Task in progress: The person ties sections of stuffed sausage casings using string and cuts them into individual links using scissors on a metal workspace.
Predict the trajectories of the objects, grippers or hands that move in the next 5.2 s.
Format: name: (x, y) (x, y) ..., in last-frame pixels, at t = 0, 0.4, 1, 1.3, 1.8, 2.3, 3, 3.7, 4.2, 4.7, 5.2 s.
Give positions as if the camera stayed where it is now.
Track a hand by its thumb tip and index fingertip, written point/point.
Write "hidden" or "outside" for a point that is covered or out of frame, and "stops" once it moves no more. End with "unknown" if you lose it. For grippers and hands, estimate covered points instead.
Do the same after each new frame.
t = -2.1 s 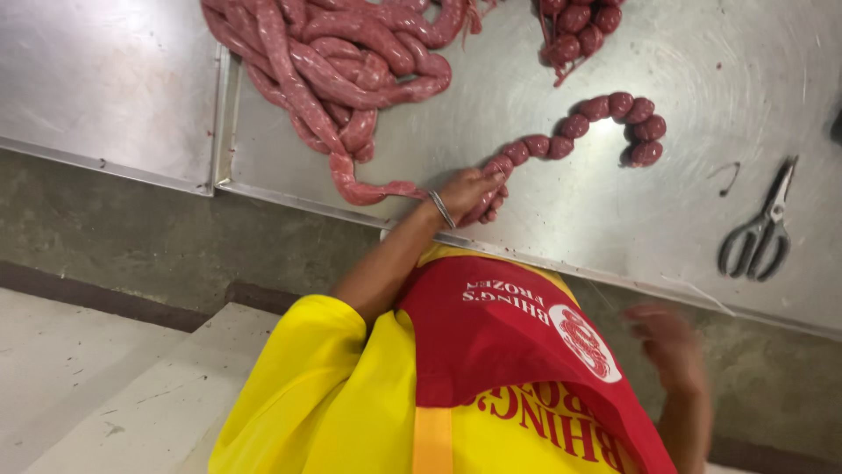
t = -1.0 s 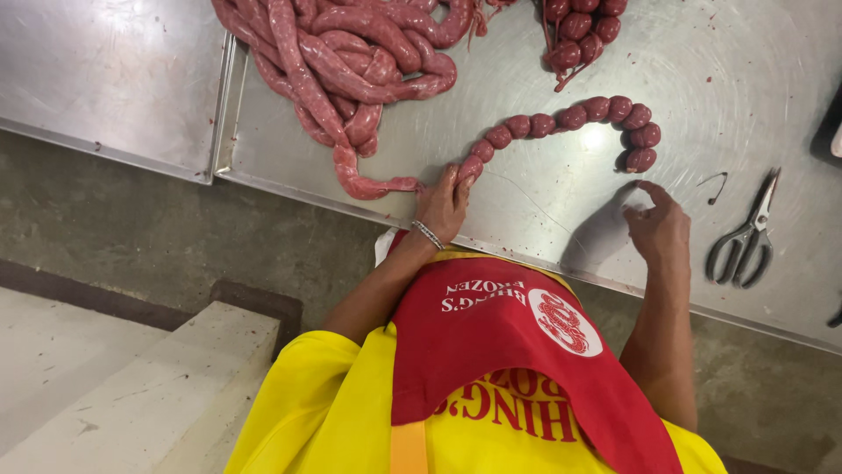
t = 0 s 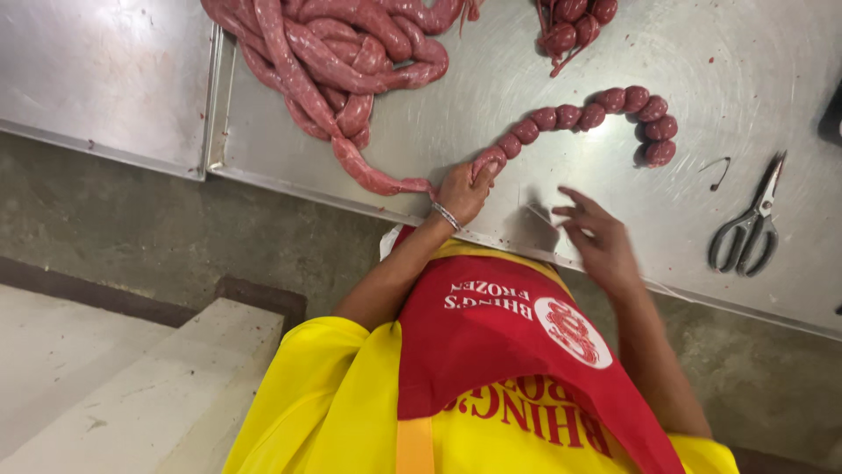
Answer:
chain of tied sausage links: (591, 116) (601, 121) (595, 135) (608, 144) (600, 113) (600, 113) (600, 113) (600, 113) (547, 95) (544, 84) (550, 86)
long coiled stuffed sausage casing: (333, 59) (335, 49) (332, 59) (348, 57) (342, 60) (341, 62) (339, 47) (363, 34) (305, 46) (310, 61) (306, 50)
safety pin: (718, 172) (718, 172) (718, 172) (718, 172) (718, 172) (718, 172) (718, 172) (718, 172) (700, 150) (636, 147) (558, 143)
thin white string: (553, 226) (610, 312) (617, 322) (597, 308) (514, 191) stops
left hand: (491, 168)/(487, 185) (489, 163)/(489, 179) (503, 168)/(503, 186) (509, 169)/(507, 182) (448, 216)/(437, 158) (420, 208)/(396, 182) (417, 201)/(411, 193) (444, 186)/(426, 146) (463, 155)/(447, 134) (470, 150)/(440, 135) (472, 155)/(451, 140)
right hand: (583, 242)/(576, 230) (635, 331)/(629, 328) (622, 343)/(617, 349) (621, 338)/(616, 339) (658, 313)/(674, 314) (514, 224)/(530, 187) (421, 194)/(417, 163) (543, 170)/(558, 144) (693, 160)/(705, 159) (702, 151)/(713, 150) (645, 164)/(652, 160)

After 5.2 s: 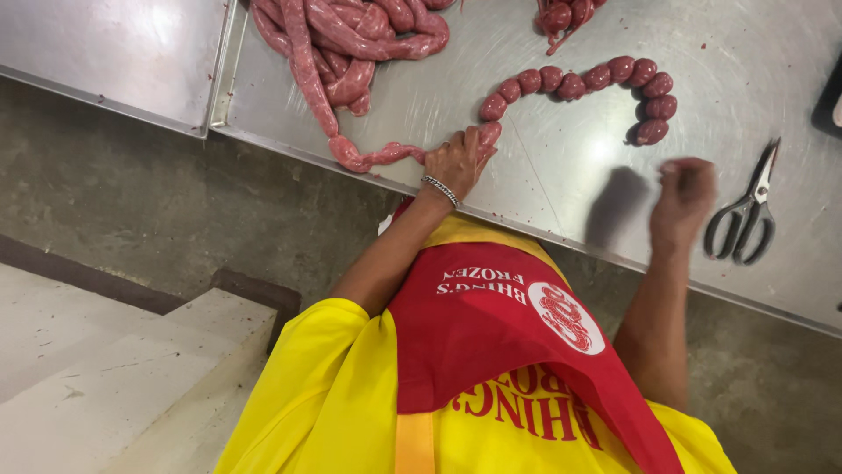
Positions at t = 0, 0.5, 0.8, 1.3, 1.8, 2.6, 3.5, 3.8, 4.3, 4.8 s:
chain of tied sausage links: (572, 87) (576, 88) (576, 89) (575, 88) (582, 84) (584, 89) (604, 94) (576, 94) (593, 99) (592, 104)
long coiled stuffed sausage casing: (335, 39) (344, 42) (346, 41) (343, 41) (352, 36) (354, 36) (375, 17) (369, 31) (372, 39) (362, 37)
safety pin: (585, 139) (500, 129) (501, 130) (504, 130) (562, 130) (751, 205) stops
thin white string: (537, 182) (537, 182) (537, 182) (537, 182) (537, 182) hidden (590, 173) (723, 220) (660, 276) (620, 312)
left hand: (492, 152)/(472, 135) (497, 156)/(480, 140) (498, 157)/(482, 141) (496, 157)/(480, 140) (501, 155)/(483, 133) (483, 146)/(497, 157) (506, 142)/(514, 161) (500, 144)/(505, 163) (489, 138)/(493, 162) (484, 149)/(480, 160)
right hand: (663, 167)/(670, 163) (508, 132)/(513, 127) (515, 136)/(511, 128) (519, 133)/(518, 128) (578, 132)/(576, 129) (521, 166)/(542, 127) (652, 176)/(703, 146) (585, 108)/(590, 98) (793, 220)/(789, 207) (627, 332)/(624, 335)

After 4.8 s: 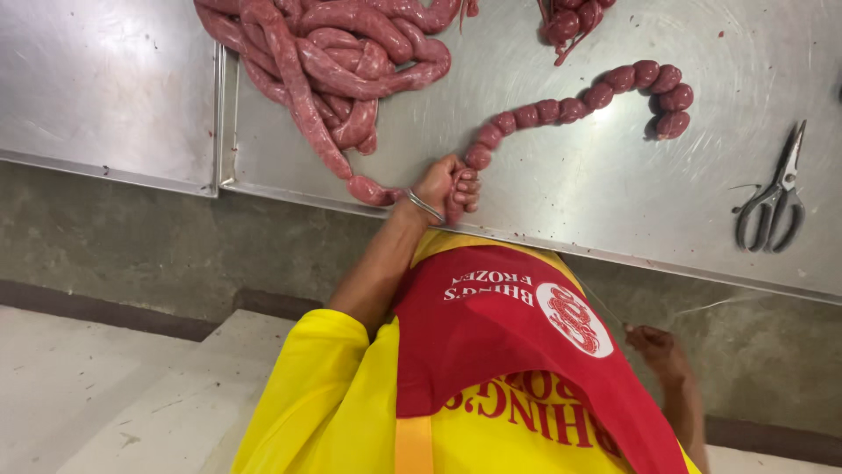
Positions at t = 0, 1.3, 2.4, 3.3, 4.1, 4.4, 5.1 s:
chain of tied sausage links: (572, 109) (569, 105) (568, 113) (584, 109) (540, 103) (547, 85) (549, 97)
long coiled stuffed sausage casing: (329, 66) (329, 44) (339, 36) (344, 42) (361, 49) stops
thin white string: (618, 316) (722, 252) (756, 244) (660, 208) (695, 236) (712, 250) (688, 236)
left hand: (467, 164)/(463, 176) (463, 160)/(466, 170) (460, 159)/(461, 172) (489, 168)/(495, 186) (485, 156)/(495, 171) (477, 153)/(490, 165) (470, 163)/(476, 173)
right hand: (628, 332)/(626, 333) (711, 189)/(726, 183) (705, 221)/(699, 227) (678, 200)/(680, 184) (560, 144)/(556, 78) (514, 130)/(503, 65) (687, 238)/(680, 232)

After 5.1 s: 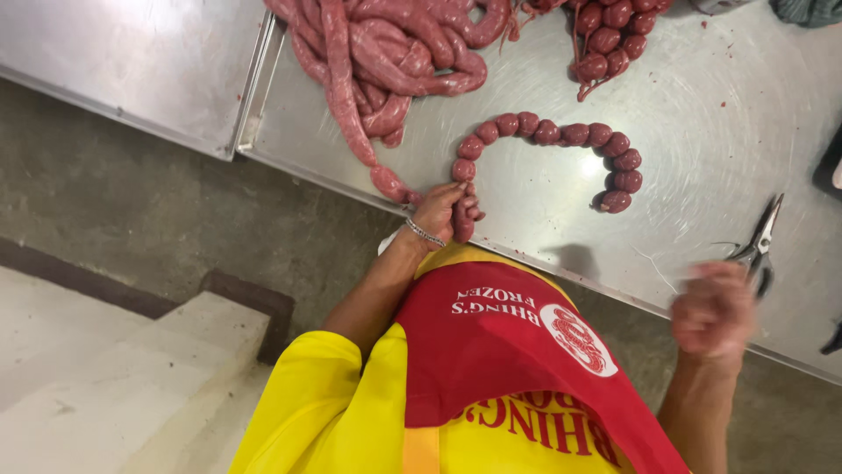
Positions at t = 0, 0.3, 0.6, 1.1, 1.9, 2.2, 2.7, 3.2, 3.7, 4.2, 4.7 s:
chain of tied sausage links: (547, 132) (550, 141) (560, 132) (545, 134) (562, 126) (567, 140) (568, 144) (576, 137) (572, 146) (590, 156) (585, 148)
long coiled stuffed sausage casing: (375, 59) (376, 59) (372, 58) (380, 63) (381, 48) (390, 50) (408, 59) (411, 41) (393, 58) (403, 63) (391, 59)
black-handled scissors: (758, 249) (758, 249) (758, 249) (758, 249) (758, 249) (758, 249) (758, 249) (779, 285) (647, 272) (570, 245) (612, 245)
thin white string: (664, 279) (655, 283) (627, 284) (699, 302) (605, 309) (572, 312) (624, 325) (491, 211) hidden hidden hidden
left hand: (465, 184)/(470, 194) (468, 185)/(467, 198) (472, 189)/(475, 204) (467, 188)/(473, 200) (467, 173)/(473, 186) (470, 180)/(474, 188) (472, 173)/(477, 179) (450, 171)/(457, 173) (497, 175)/(504, 175) (503, 174)/(511, 180) (479, 186)/(492, 186)
right hand: (663, 281)/(658, 274) (621, 316)/(622, 324) (654, 293)/(651, 279) (551, 159)/(555, 114) (666, 285)/(672, 272) (624, 348)/(614, 341) (730, 311)/(721, 317) (732, 299)/(753, 305) (638, 292)/(599, 261) (561, 269)/(542, 248) (595, 240)/(599, 234)

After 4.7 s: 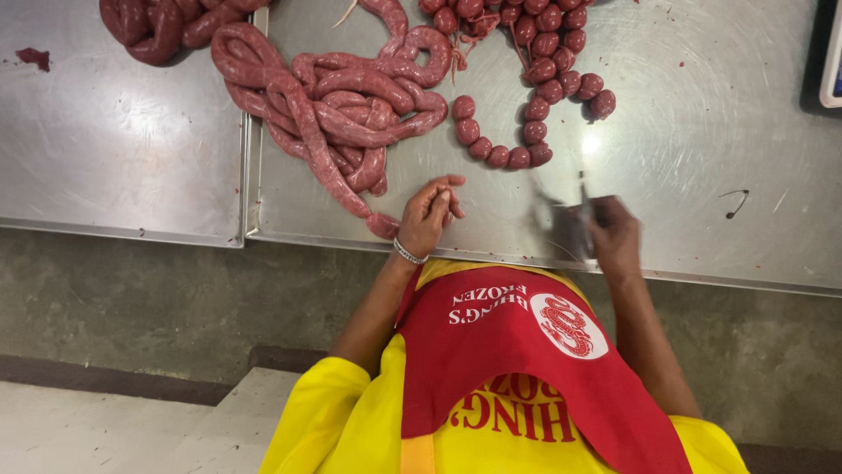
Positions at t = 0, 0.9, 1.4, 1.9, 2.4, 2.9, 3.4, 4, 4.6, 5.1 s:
chain of tied sausage links: (535, 134) (554, 152) (769, 164) hidden hidden hidden hidden hidden hidden hidden
long coiled stuffed sausage casing: (339, 108) (355, 103) (353, 40) outside (325, 14) (333, 62) (333, 73) (309, 71) (293, 75) (310, 63)
black-handled scissors: (585, 217) (693, 144) stops
thin white string: hidden hidden hidden (493, 233) (533, 247) (572, 260) (612, 274) (543, 254) (532, 212) (553, 242)
left hand: (449, 195)/(462, 192) (482, 223)/(488, 230) (484, 200)/(488, 210) (492, 170)/(497, 176) (483, 189)/(490, 195) (517, 220)/(525, 228) (518, 200)/(526, 206) (537, 207)/(537, 219) (529, 220)/(536, 190) (534, 200)/(540, 209)
right hand: (580, 217)/(585, 211) (560, 152)/(563, 131) (795, 152)/(772, 134) outside (506, 243)/(497, 204) (532, 253)/(539, 186) (808, 350)/(787, 361) (569, 261)/(565, 266) (546, 200)/(540, 201) (570, 254)/(568, 256)

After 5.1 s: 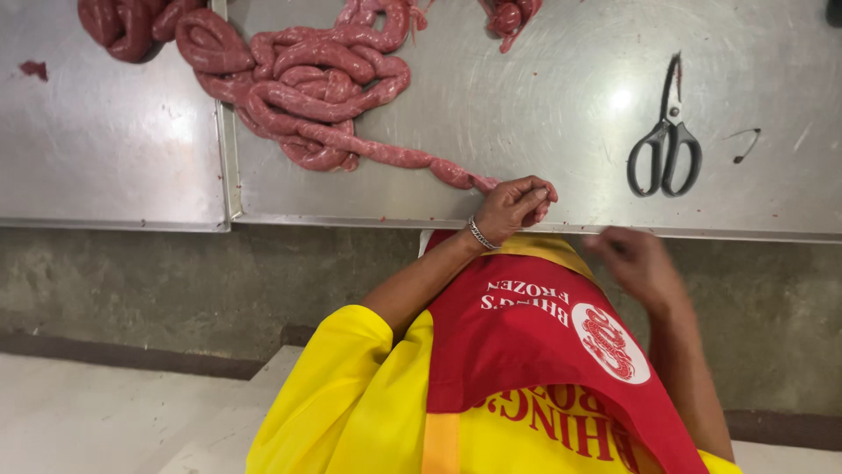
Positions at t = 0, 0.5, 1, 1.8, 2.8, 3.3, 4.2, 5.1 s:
long coiled stuffed sausage casing: (305, 90) (303, 103) (313, 104) (330, 90) (308, 122) (303, 128) (309, 112) (316, 112)
thin white string: (572, 230) (558, 212) (569, 227) (693, 256) (626, 214) (626, 214) (626, 214) hidden
left hand: (545, 192)/(554, 200) (552, 208)/(561, 204) (561, 234)/(579, 214) (562, 213)/(580, 165) (410, 193)/(390, 160) (501, 222)/(494, 198) (506, 232)/(497, 222) (532, 207)/(508, 203)
right hand: (588, 244)/(588, 245) (564, 217)/(559, 209) (568, 220)/(560, 225) (729, 253)/(748, 255) (527, 216)/(518, 190) (675, 113)/(664, 92) (503, 226)/(501, 196) (619, 166)/(625, 129)

